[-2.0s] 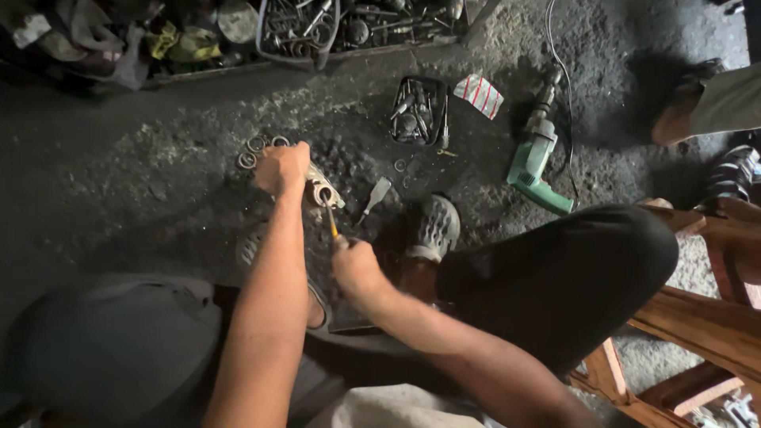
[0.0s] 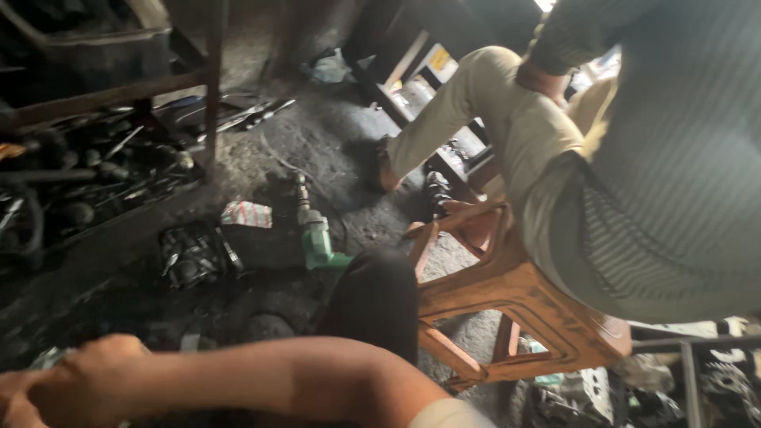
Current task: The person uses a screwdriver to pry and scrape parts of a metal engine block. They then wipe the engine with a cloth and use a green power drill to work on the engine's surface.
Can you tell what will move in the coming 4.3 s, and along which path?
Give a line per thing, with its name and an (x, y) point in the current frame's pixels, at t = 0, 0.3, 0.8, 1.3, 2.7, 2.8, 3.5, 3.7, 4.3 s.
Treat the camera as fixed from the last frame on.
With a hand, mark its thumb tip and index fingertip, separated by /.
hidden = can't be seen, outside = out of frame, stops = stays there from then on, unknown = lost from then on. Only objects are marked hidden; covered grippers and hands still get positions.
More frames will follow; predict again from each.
metal engine cylinder head: (50, 360) (60, 392) (54, 418) (74, 411) outside (42, 427) (91, 392) (95, 394) outside
green and yellow screwdriver: hidden hidden outside outside (90, 397) (98, 376) (107, 350) (104, 358) outside
left hand: (75, 344)/(37, 378) (60, 369)/(20, 401) (41, 375)/outside (4, 394)/outside outside outside (66, 405)/outside (68, 399)/(23, 426) outside
right hand: (47, 399)/(56, 396) outside outside outside (89, 406)/(97, 421) (101, 380)/(102, 397) (136, 349)/(138, 352) (136, 354)/(143, 356) (124, 314)/(149, 287)

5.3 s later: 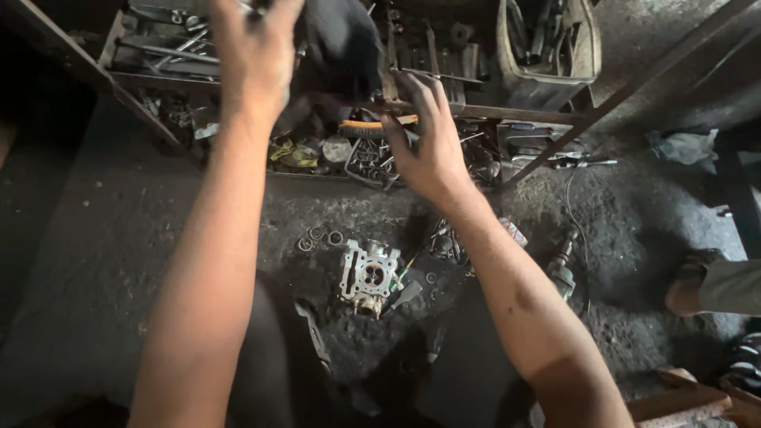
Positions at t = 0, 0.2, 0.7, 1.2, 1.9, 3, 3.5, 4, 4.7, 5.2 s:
dark cloth: (342, 42) (376, 120) (350, 106) (417, 109) (385, 120) (382, 165) (407, 180) (411, 159) (415, 134) (420, 127)
left hand: outside (350, 7)/(348, 3) (326, 5)/outside (403, 71)/(444, 62) unknown
right hand: (388, 120)/(404, 71) (371, 140)/(386, 76) (365, 147)/(362, 157) (417, 89)/(419, 71) (376, 161)/(370, 122) (389, 151)/(399, 110) (430, 126)/(405, 122) (433, 118)/(428, 108) (430, 119)/(428, 124) (411, 166)/(413, 132)

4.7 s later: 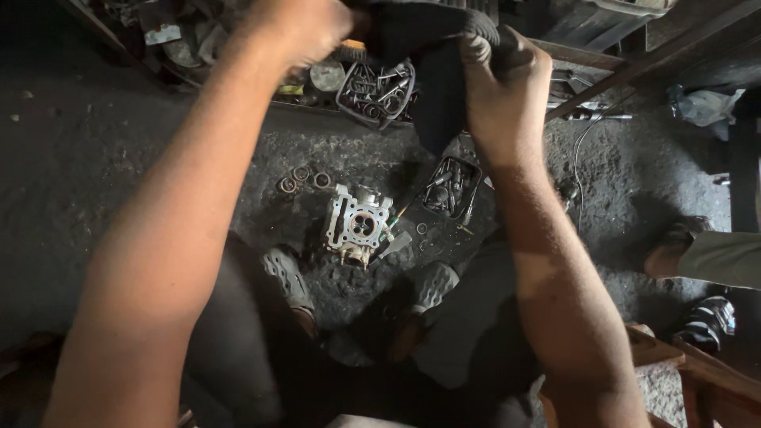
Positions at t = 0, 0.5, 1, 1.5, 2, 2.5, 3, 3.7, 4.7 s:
green power drill: (567, 200) (567, 200) (567, 200) (546, 256) (542, 242) (469, 290) (411, 362) (471, 297) (525, 300)
wire brush drill attachment: (576, 190) (576, 190) (576, 190) (576, 190) (568, 185) (459, 177) (350, 158) (384, 183) (450, 238)
left hand: (347, 28)/(352, 34) outside/(443, 14) unknown
right hand: (460, 32)/(455, 40) (423, 97)/(430, 51) (456, 215)/(451, 193) (510, 288)/(522, 270) (517, 266)/(537, 224) (510, 300)/(495, 264) (484, 300)/(464, 251) (486, 320)/(455, 275) (478, 383)/(466, 351)

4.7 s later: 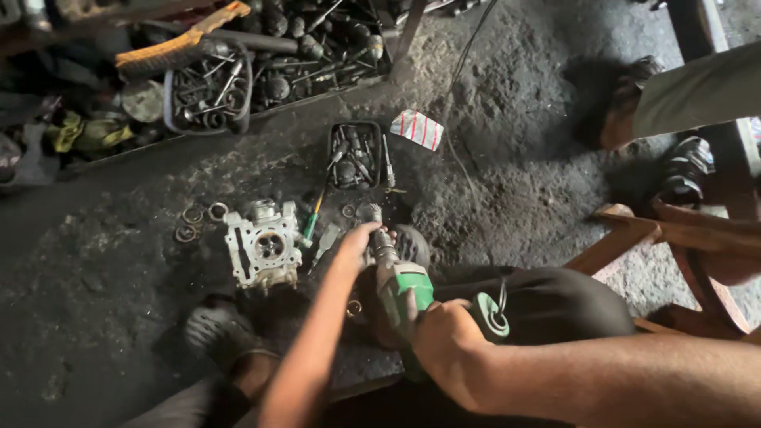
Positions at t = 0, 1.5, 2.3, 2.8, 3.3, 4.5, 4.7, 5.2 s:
green power drill: (407, 297) (407, 301) (386, 288) (386, 288) (390, 287) (397, 283) (394, 281) (393, 277)
metal grinding bit: (389, 168) hidden (332, 218) hidden hidden (348, 216) (347, 214) hidden
left hand: (380, 222)/(385, 228) (405, 180)/(408, 165) (345, 220)/(350, 216) (349, 216)/(353, 216) (347, 215)/(350, 218) (358, 214)/(364, 214) (359, 216)/(372, 224) (379, 224)/(381, 232)
right hand: (445, 353)/(427, 323) (433, 355)/(416, 328) (420, 313)/(387, 288) (434, 325)/(386, 296) (438, 332)/(391, 292) (432, 334)/(408, 303) (426, 324)/(391, 284) (433, 327)/(420, 309)

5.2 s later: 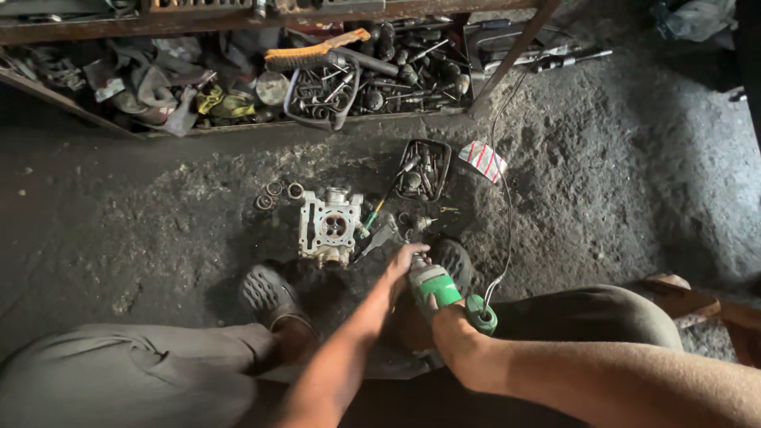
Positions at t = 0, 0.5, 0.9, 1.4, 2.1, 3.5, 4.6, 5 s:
green power drill: (435, 289) (413, 294) (397, 255) (404, 238) (399, 278) (397, 302) (379, 257) (386, 292)
left hand: (429, 242)/(429, 251) (410, 231)/(385, 233) (308, 187)/(293, 204) (332, 193)/(324, 217) (346, 199)/(315, 194) (345, 201)/(317, 201) (348, 206)/(317, 196) (342, 207)/(313, 203)
right hand: (462, 349)/(452, 329) (460, 343)/(436, 305) (415, 306)/(407, 256) (442, 276)/(420, 211) (454, 305)/(394, 255) (431, 314)/(396, 298) (408, 288)/(392, 223) (435, 331)/(398, 266)

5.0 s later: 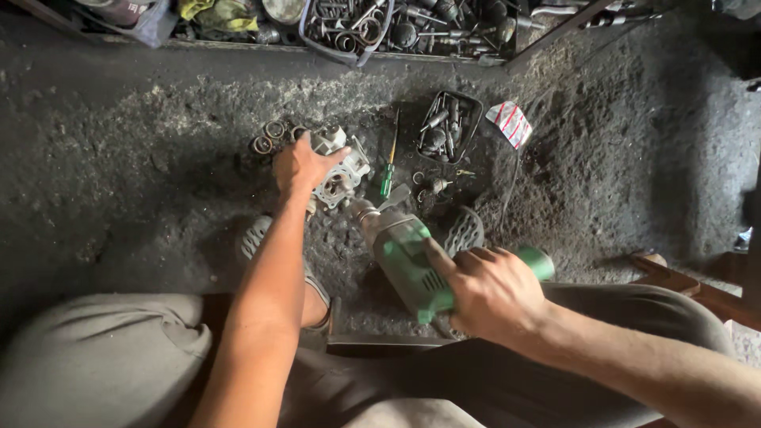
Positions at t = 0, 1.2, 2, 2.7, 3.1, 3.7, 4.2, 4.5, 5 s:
green power drill: (413, 262) (435, 219) (432, 230) (399, 260) (435, 218) (422, 233) (418, 235) (413, 236) (413, 243)
left hand: (350, 155)/(313, 146) (346, 148)/(304, 139) (346, 147)/(306, 141) (348, 146)/(313, 145) (348, 147)/(310, 143) (266, 130)/(264, 137) (304, 217)/(287, 209) (259, 174)/(239, 173) (319, 28)/outside
right hand: (464, 305)/(429, 236) (467, 267)/(455, 224) (456, 283)/(450, 219) (450, 301)/(419, 238) (477, 259)/(454, 193) (457, 284)/(438, 206) (456, 282)/(433, 196) (462, 279)/(435, 200) (461, 282)/(428, 204)

